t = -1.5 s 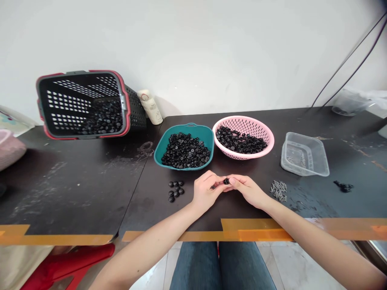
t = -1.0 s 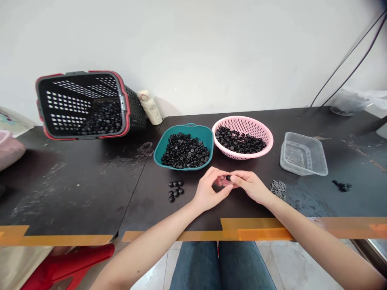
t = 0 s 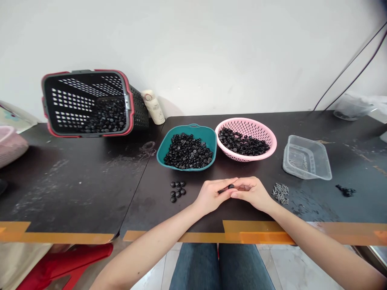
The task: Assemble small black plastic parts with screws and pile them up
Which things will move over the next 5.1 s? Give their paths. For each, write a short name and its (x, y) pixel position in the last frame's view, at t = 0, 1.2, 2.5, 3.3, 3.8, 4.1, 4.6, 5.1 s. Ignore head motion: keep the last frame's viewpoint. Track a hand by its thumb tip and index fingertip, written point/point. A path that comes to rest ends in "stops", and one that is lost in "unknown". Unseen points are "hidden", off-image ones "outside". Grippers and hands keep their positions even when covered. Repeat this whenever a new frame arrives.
small black plastic part: hidden hidden (237, 198) (228, 177) (228, 174) (227, 175) (229, 178) (228, 174)
left hand: (235, 192)/(239, 179) (186, 201)/(190, 195) (240, 204)/(236, 196) (230, 178)/(229, 175) (231, 179)/(228, 173) (232, 180)/(227, 175) (233, 183)/(229, 177) (229, 175)/(228, 176)
right hand: (232, 197)/(233, 192) (236, 184)/(231, 181) (275, 193)/(275, 192) (231, 175)/(232, 172) (235, 174)/(234, 169) (235, 179)/(235, 177) (236, 181)/(240, 183) (236, 176)/(237, 175)

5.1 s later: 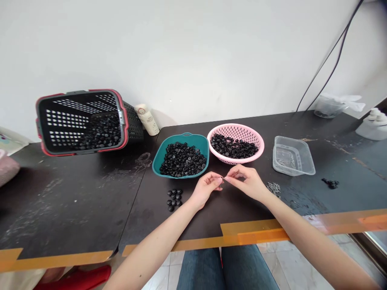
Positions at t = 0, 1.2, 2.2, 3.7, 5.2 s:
round black plastic cap: hidden (223, 172) (222, 177) (221, 177) (222, 180)
right hand: (228, 179)/(229, 179) (228, 171)/(222, 166) (225, 177)/(221, 174) (224, 178)/(221, 177) (225, 181)/(222, 174)

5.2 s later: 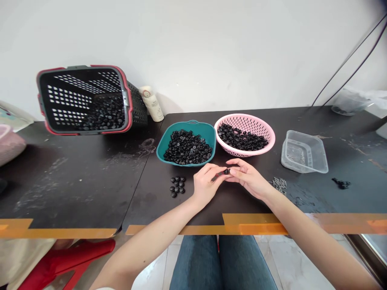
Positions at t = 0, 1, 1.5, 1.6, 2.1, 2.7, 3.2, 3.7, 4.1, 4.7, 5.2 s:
small metal screw: hidden hidden hidden hidden hidden hidden hidden hidden (276, 178) (250, 172) (227, 168)
left hand: (227, 176)/(226, 169) (230, 179)/(231, 171) (232, 183)/(233, 173) (232, 183)/(232, 174) (230, 181)/(230, 174) (213, 186)/(216, 182) (186, 188)/(188, 185) (184, 151)/(186, 144) (197, 142)/(196, 141) (231, 174)/(229, 169) (229, 173)/(225, 169)
right hand: (231, 172)/(228, 165) (234, 176)/(235, 170) (233, 178)/(240, 173) (232, 178)/(241, 174) (230, 176)/(243, 176) (231, 174)/(231, 174) (265, 174)/(261, 173) (273, 175)/(271, 174) (280, 178)/(278, 177) (249, 172)/(248, 173) (230, 171)/(227, 169)

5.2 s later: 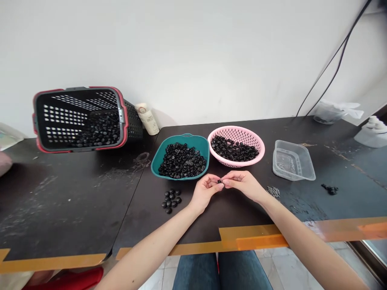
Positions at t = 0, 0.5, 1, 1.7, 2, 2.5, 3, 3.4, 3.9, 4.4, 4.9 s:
round black plastic cap: hidden hidden hidden hidden hidden hidden (228, 168) (220, 177) (218, 178) stops
left hand: (224, 186)/(220, 181) (225, 189)/(221, 184) (223, 185)/(222, 189) (219, 182)/(223, 186) (221, 184)/(223, 185) (222, 187)/(223, 184) (221, 186)/(219, 182) (218, 187)/(217, 181) (219, 186)/(217, 180) (219, 185)/(216, 181) (218, 186)/(218, 183)
right hand: (225, 184)/(222, 182) (227, 186)/(232, 182) (225, 188)/(227, 188) (219, 149)/(223, 151) (227, 146)/(223, 144) (220, 148)/(219, 149) (231, 168)/(230, 163) (224, 177)/(223, 175) (223, 178)/(224, 178) (222, 179)/(223, 178) (221, 182)/(219, 178)

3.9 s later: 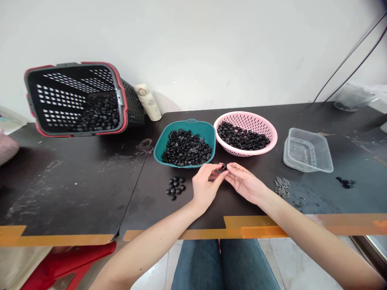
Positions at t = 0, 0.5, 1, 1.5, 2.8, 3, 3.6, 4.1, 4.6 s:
round black plastic cap: (224, 167) (224, 167) (224, 169) (225, 169) (226, 170) stops
left hand: (225, 174)/(223, 168) (225, 174)/(222, 169) (224, 175)/(225, 171) (226, 176)/(225, 165) (225, 177)/(227, 168) stops
right hand: (229, 167)/(231, 166) (228, 167)/(230, 167) (227, 170)/(225, 167) (230, 169)/(224, 166) (231, 171)/(231, 170) (231, 171)/(231, 169) (232, 173)/(237, 171) (230, 176)/(226, 177) (229, 173)/(224, 174)

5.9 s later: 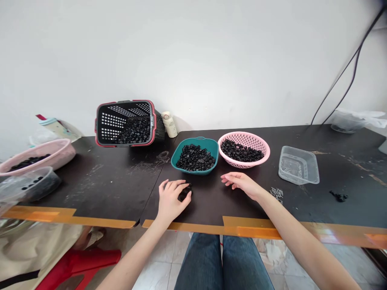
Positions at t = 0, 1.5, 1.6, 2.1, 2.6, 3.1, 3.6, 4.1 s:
small black plastic part: hidden (233, 184) (233, 179) (226, 173) (226, 174) (227, 174) (226, 174) (229, 177)
small metal screw: hidden (266, 184) (252, 176) (227, 171) (227, 173) (228, 172) (227, 173) hidden
left hand: (189, 191)/(190, 185) (235, 188)/(233, 183) (234, 183)/(234, 179) (225, 173)/(228, 173) (226, 174)/(229, 175) (226, 173)/(229, 175) (226, 174)/(229, 174) (228, 177)/(231, 177)
right hand: (226, 177)/(222, 178) (266, 180)/(265, 183) (254, 174)/(253, 176) (231, 172)/(230, 172) (231, 173)/(229, 173) (231, 173)/(229, 173) (230, 174)/(229, 174) (231, 177)/(230, 175)

